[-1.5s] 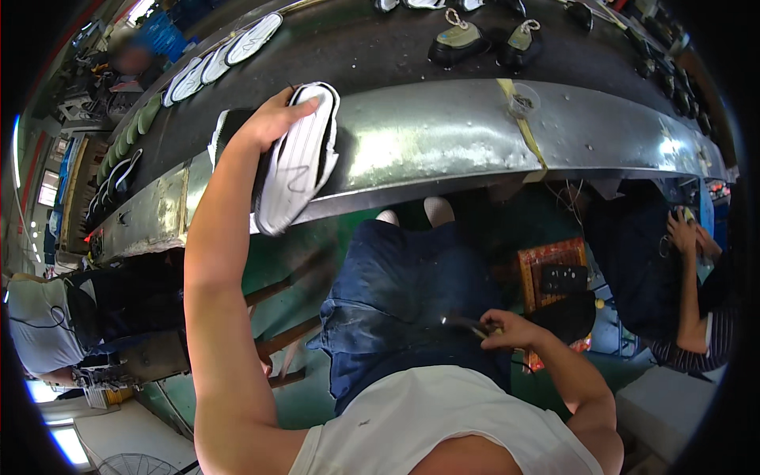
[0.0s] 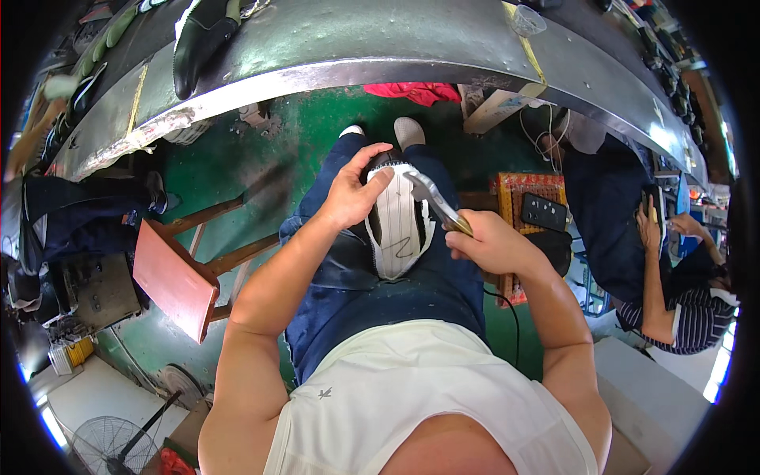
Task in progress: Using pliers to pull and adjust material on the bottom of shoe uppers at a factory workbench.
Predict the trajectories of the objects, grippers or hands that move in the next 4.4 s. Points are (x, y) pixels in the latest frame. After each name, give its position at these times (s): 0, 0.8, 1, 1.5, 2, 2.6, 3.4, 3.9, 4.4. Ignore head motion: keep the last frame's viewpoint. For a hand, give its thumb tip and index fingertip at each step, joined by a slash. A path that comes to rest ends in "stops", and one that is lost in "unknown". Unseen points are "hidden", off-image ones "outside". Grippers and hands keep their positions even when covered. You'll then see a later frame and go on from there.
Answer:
black shoe with white insole: (395, 216) (409, 214) (415, 215) (411, 207) (419, 207) (415, 209) (417, 198) (408, 220) (408, 224)
metal lasting pliers: (442, 207) (456, 208) (449, 244) (418, 247) (432, 205) (435, 186) (470, 219) (458, 223) (430, 224)
left hand: (392, 174)/(390, 150) (383, 247)/(377, 201) (390, 258)/(383, 209) (372, 208)/(376, 203) (392, 215)/(387, 190) (405, 223)/(413, 192) (383, 238)/(376, 176) (415, 211)/(411, 188) (379, 203)/(386, 190)
right hand: (447, 238)/(449, 233) (452, 232)/(463, 222) (457, 261)/(461, 249) (432, 264)/(436, 251) (460, 224)/(456, 205) (443, 198)/(447, 195) (462, 240)/(457, 232) (463, 248)/(460, 229) (446, 248)/(453, 238)

